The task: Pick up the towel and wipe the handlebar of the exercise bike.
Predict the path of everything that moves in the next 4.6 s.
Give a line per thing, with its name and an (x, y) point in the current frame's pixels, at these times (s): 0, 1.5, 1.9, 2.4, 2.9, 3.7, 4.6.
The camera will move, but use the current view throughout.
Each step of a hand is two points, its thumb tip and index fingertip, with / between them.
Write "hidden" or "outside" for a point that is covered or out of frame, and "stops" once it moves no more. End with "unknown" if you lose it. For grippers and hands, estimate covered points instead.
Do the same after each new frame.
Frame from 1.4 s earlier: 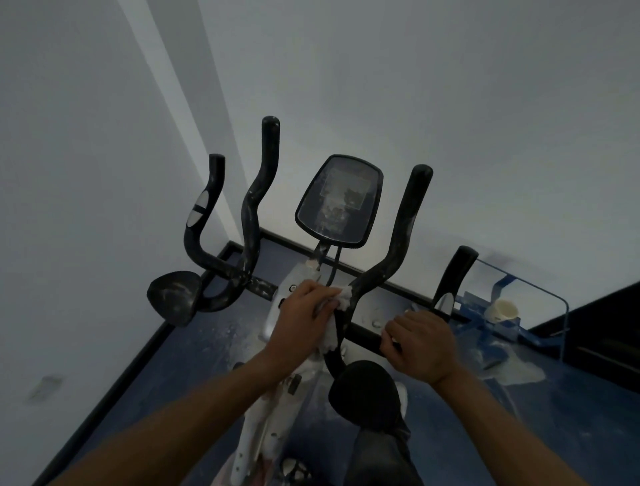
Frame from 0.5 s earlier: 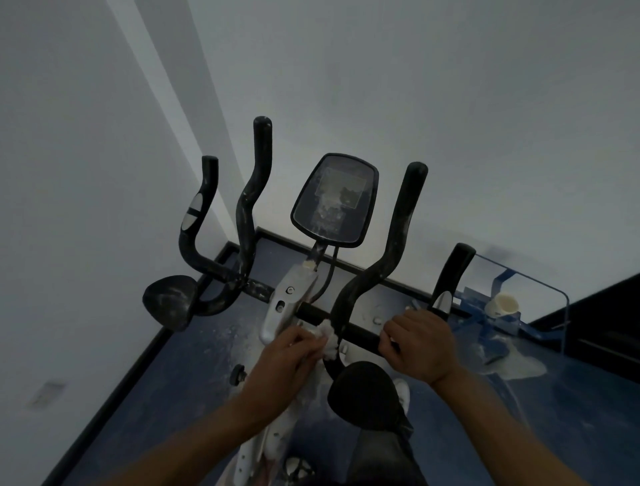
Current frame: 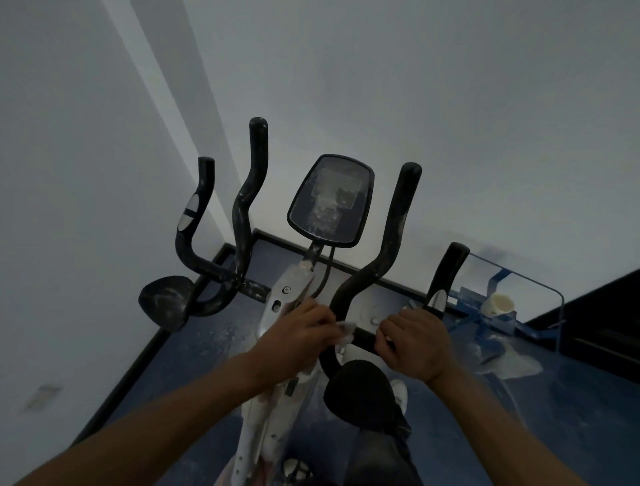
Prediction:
small grey-white towel: (344, 333) (345, 294) (354, 269) (333, 295) (343, 290) (389, 258) (386, 254)
left hand: (337, 342)/(343, 332) (341, 290)/(342, 289) (346, 271)/(348, 266) (329, 299)/(333, 301) (343, 299)/(341, 301) (386, 266)/(388, 257) (386, 264)/(386, 257)

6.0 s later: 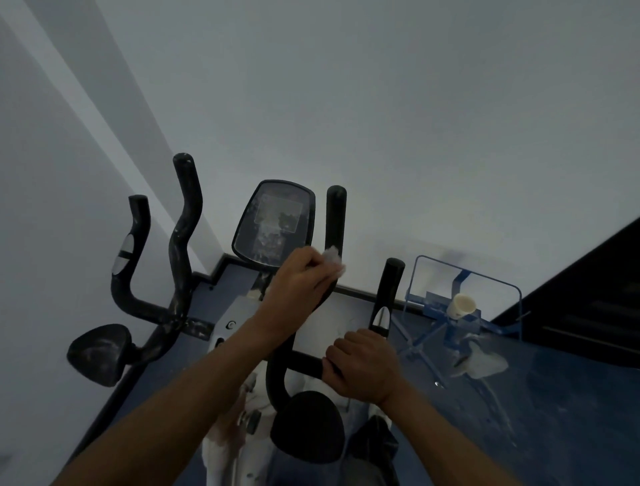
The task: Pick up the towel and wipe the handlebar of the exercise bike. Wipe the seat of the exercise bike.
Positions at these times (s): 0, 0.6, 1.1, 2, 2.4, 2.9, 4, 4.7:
small grey-white towel: (332, 262) (327, 273) (319, 238) (351, 179) (311, 250) (335, 200) (311, 276) outside
left hand: (337, 273)/(336, 265) (327, 287)/(326, 282) (319, 245)/(321, 240) (342, 184)/(351, 172) (321, 277)/(336, 254) (329, 197)/(332, 192) (310, 284)/(310, 283) outside
right hand: (324, 347)/(344, 362) (324, 347)/(342, 362) (325, 347)/(342, 361) (325, 349)/(341, 364) (324, 350)/(343, 364) (325, 350)/(343, 364) (328, 349)/(344, 364) outside

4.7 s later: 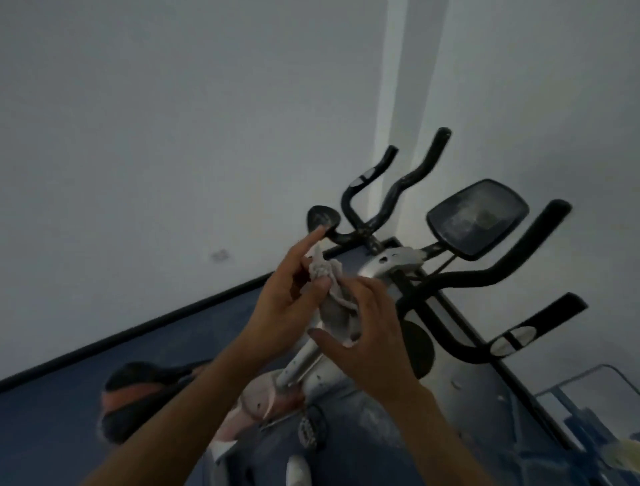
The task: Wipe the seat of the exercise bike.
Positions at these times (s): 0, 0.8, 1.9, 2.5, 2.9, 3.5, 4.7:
small grey-white towel: (331, 289) outside outside (48, 177) (117, 202) (254, 245) (320, 238)
left hand: (324, 275)/(325, 234) outside outside (49, 182)/(59, 185) (129, 190)/(142, 190) (269, 208)/(291, 200) (304, 225)/(337, 218)
right hand: (314, 324)/(340, 278) outside outside (27, 166)/(62, 168) (117, 191)/(135, 199) (253, 245)/(251, 246) (315, 239)/(322, 238)

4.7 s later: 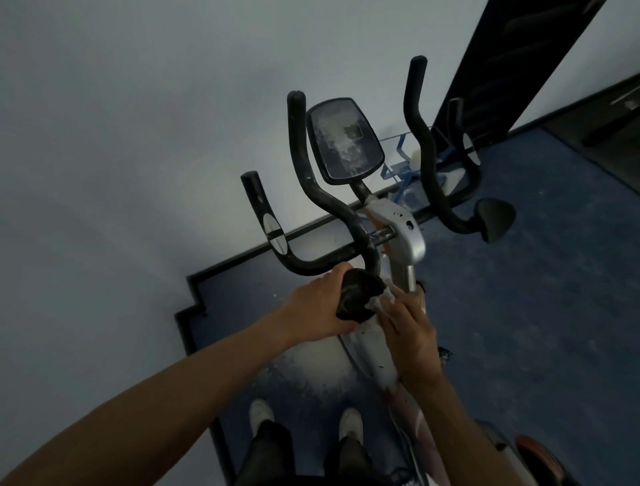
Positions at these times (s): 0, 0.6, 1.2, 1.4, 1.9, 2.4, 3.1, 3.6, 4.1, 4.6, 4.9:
small grey-white towel: (382, 300) (380, 294) (360, 286) (348, 299) (347, 301) (346, 302) (344, 299) (361, 298) (379, 297) (389, 313) (391, 287)
left hand: (362, 325)/(355, 272) (363, 325)/(355, 267) (363, 325)/(356, 270) (360, 330)/(357, 271) (354, 328)/(353, 264) (356, 330)/(356, 268) (352, 332)/(350, 264) (344, 333)/(344, 293) (360, 333)/(346, 264) (369, 322)/(351, 262) (386, 305)/(363, 271)
right hand: (380, 309)/(383, 296) (383, 296)/(383, 286) (363, 299)/(358, 283) (348, 312)/(341, 302) (341, 304)/(333, 298) (346, 314)/(339, 306) (345, 317)/(337, 303) (333, 300)/(330, 284) (387, 298)/(384, 293) (389, 315)/(389, 314) (396, 283)/(393, 280)

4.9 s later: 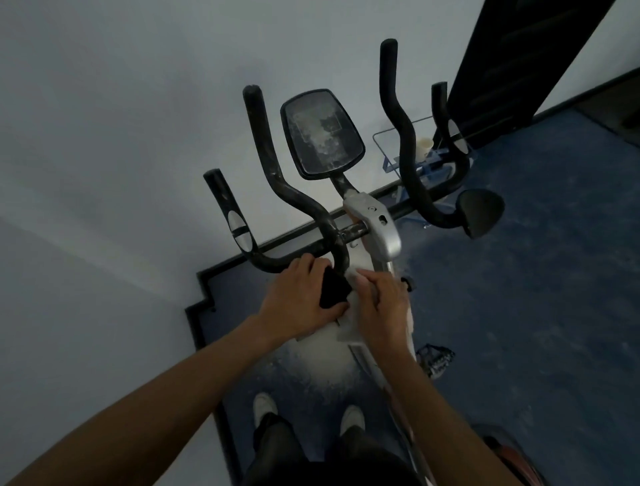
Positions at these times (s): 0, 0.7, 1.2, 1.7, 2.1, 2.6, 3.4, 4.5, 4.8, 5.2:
small grey-white towel: (353, 286) (355, 201) (345, 221) (357, 228) (352, 229) (352, 248) (353, 278) (342, 265) (339, 254) (334, 233)
left hand: (348, 304)/(328, 268) (351, 299)/(332, 272) (349, 297)/(333, 272) (350, 298)/(334, 271) (351, 296)/(333, 271) (350, 299)/(333, 272) (352, 297)/(334, 271) (354, 302)/(325, 259) (349, 286)/(324, 255) (341, 276)/(324, 257)
right hand: (358, 281)/(355, 278) (353, 213)/(350, 209) (347, 252)/(342, 236) (357, 237)/(356, 234) (358, 236)/(353, 232) (349, 232)/(343, 227) (346, 229)/(337, 232) (348, 276)/(344, 269) (340, 268)/(338, 256) (340, 236)/(338, 227)

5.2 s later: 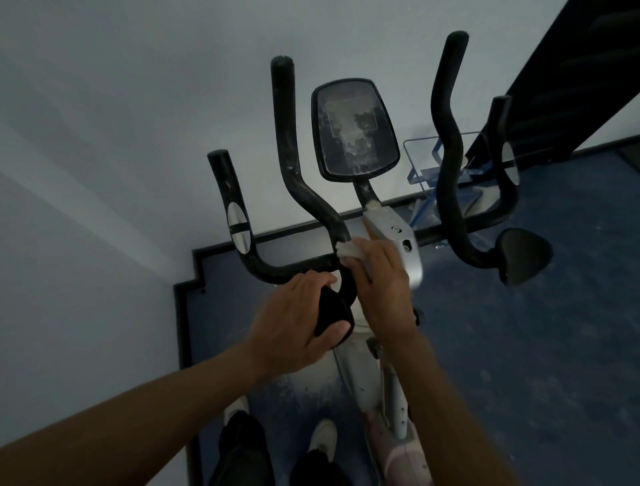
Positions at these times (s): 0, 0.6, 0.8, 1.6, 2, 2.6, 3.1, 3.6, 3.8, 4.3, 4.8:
small grey-white towel: (349, 252) (338, 271) (334, 248) (353, 278) (335, 216) (322, 194) (337, 220) (342, 255) (334, 222) (347, 243) (298, 180)
left hand: (350, 312)/(332, 279) (346, 307)/(334, 280) (345, 305)/(333, 280) (343, 306)/(334, 283) stops
right hand: (355, 256)/(355, 245) (348, 277)/(348, 268) (342, 251)/(344, 244) (352, 294)/(350, 285) (336, 220)/(338, 213) (331, 199)/(327, 196) (342, 231)/(343, 225) (343, 263)/(343, 255) (329, 236)/(329, 233) (355, 249)/(355, 239) (306, 195)/(304, 190)

